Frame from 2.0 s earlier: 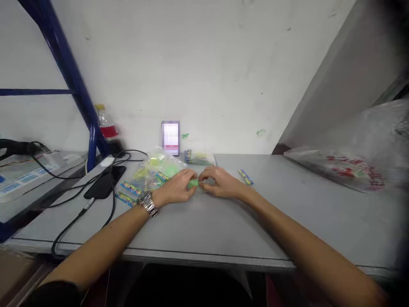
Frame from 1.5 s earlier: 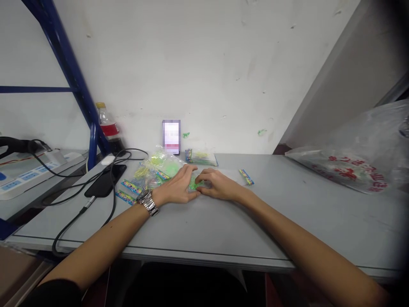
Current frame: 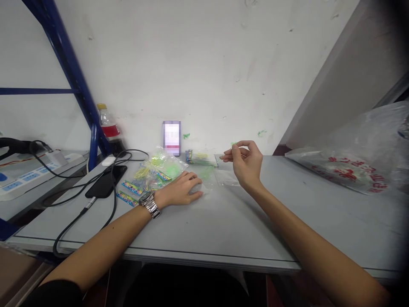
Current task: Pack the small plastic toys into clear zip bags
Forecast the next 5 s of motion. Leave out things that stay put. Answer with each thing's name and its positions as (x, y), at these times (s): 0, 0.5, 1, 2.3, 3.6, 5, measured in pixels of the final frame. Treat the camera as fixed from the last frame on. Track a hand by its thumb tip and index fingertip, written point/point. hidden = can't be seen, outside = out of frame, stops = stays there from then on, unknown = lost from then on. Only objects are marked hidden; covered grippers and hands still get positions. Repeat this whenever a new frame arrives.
green stretchy plastic toy: (207, 172) (207, 172) (243, 144) (194, 176) (195, 176) (201, 178)
left hand: (203, 194)/(203, 186) (203, 193)/(203, 185) (203, 192)/(201, 186) (192, 174)/(194, 178) (194, 172)/(196, 175) (196, 176)/(200, 171)
right hand: (231, 143)/(235, 147) (243, 136)/(247, 142) (265, 130)/(268, 136) unknown

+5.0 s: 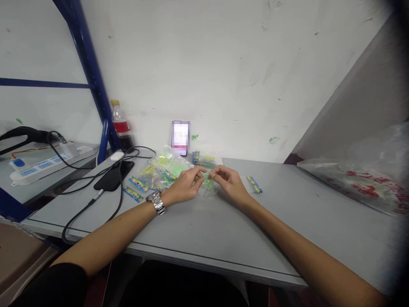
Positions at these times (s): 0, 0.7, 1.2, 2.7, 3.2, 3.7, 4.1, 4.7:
left hand: (204, 178)/(208, 173) (204, 176)/(204, 178) (203, 178)/(206, 180) (206, 177)/(203, 181) (203, 179)/(205, 182) (201, 181)/(205, 183) (197, 178)/(201, 184) (202, 181)/(205, 184)
right hand: (209, 173)/(211, 178) (224, 161)/(227, 167) (223, 159)/(227, 167) (226, 157)/(230, 165) stops

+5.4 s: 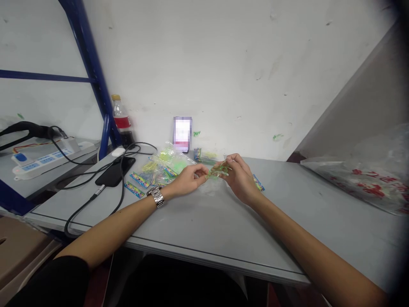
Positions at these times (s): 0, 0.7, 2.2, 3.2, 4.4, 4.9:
left hand: (209, 177)/(209, 178) (209, 176)/(209, 178) (207, 175)/(208, 173) (207, 181)/(208, 172) (215, 186)/(213, 170) (216, 184)/(211, 169)
right hand: (225, 156)/(228, 164) (214, 169)/(224, 168) (217, 167)/(229, 165) (217, 170)/(228, 167) (213, 169)/(222, 169) (213, 169)/(223, 168)

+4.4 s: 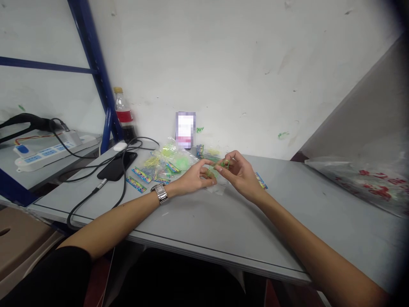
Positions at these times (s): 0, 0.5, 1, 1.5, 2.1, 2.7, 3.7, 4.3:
small clear plastic bag: (215, 181) (216, 181) (216, 182) (216, 182) (216, 181) (216, 181) (221, 184) (223, 185)
left hand: (219, 183)/(216, 167) (219, 181)/(215, 165) (219, 181)/(214, 165) (220, 181)/(215, 165) (219, 180)/(215, 164) (216, 178)/(214, 165) (213, 180)/(215, 168) (220, 195)/(224, 192)
right hand: (217, 166)/(227, 166) (217, 165)/(228, 165) (217, 165)/(228, 164) (217, 166)/(227, 166) (217, 165)/(227, 165) (219, 164)/(230, 162) (218, 169)/(225, 161) (219, 164)/(229, 157)

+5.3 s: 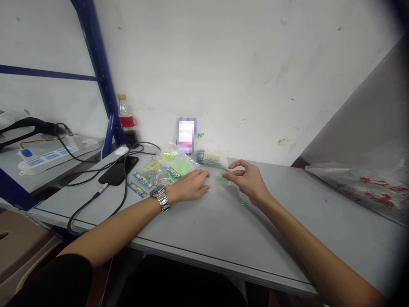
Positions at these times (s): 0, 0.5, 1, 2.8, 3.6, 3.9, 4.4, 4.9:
green stretchy plastic toy: (220, 179) (210, 179) (211, 186) (218, 191) (218, 189) (218, 189) (218, 189) (218, 183)
small clear plastic bag: (224, 186) (214, 183) (213, 183) (218, 187) (218, 186) (218, 186) (218, 186) (218, 182)
clear zip bag with blue and yellow header: (260, 187) (260, 187) (260, 187) (246, 182) (263, 181) stops
left hand: (210, 187)/(210, 181) (212, 193)/(210, 164) (212, 194)/(211, 164) (207, 191)/(218, 189) (209, 193)/(214, 171) stops
right hand: (222, 175)/(231, 170) (213, 175)/(222, 173) (221, 186)/(222, 178) (249, 171)/(241, 172) (230, 180)/(212, 178) (231, 184)/(213, 184) (229, 179)/(234, 187) (230, 176)/(229, 178)

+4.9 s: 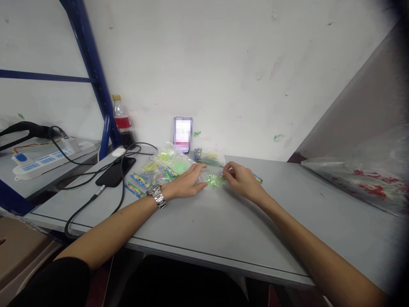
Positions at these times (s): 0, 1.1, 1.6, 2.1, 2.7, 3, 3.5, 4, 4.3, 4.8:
green stretchy plastic toy: (214, 181) (208, 173) stops
small clear plastic bag: (214, 180) (208, 173) stops
left hand: (207, 184)/(210, 167) (197, 166)/(197, 164) (198, 164)/(198, 163) (197, 165)/(198, 164) (197, 167)/(198, 167) (195, 169)/(198, 169) (195, 169)/(197, 170) (195, 168)/(199, 168) (200, 172)/(199, 168) (202, 169)/(194, 162)
right hand: (226, 173)/(225, 176) (220, 172)/(220, 168) (221, 173)/(220, 170) (223, 172)/(222, 170) (225, 172)/(225, 171) (229, 171)/(224, 171) (215, 172)/(223, 173) stops

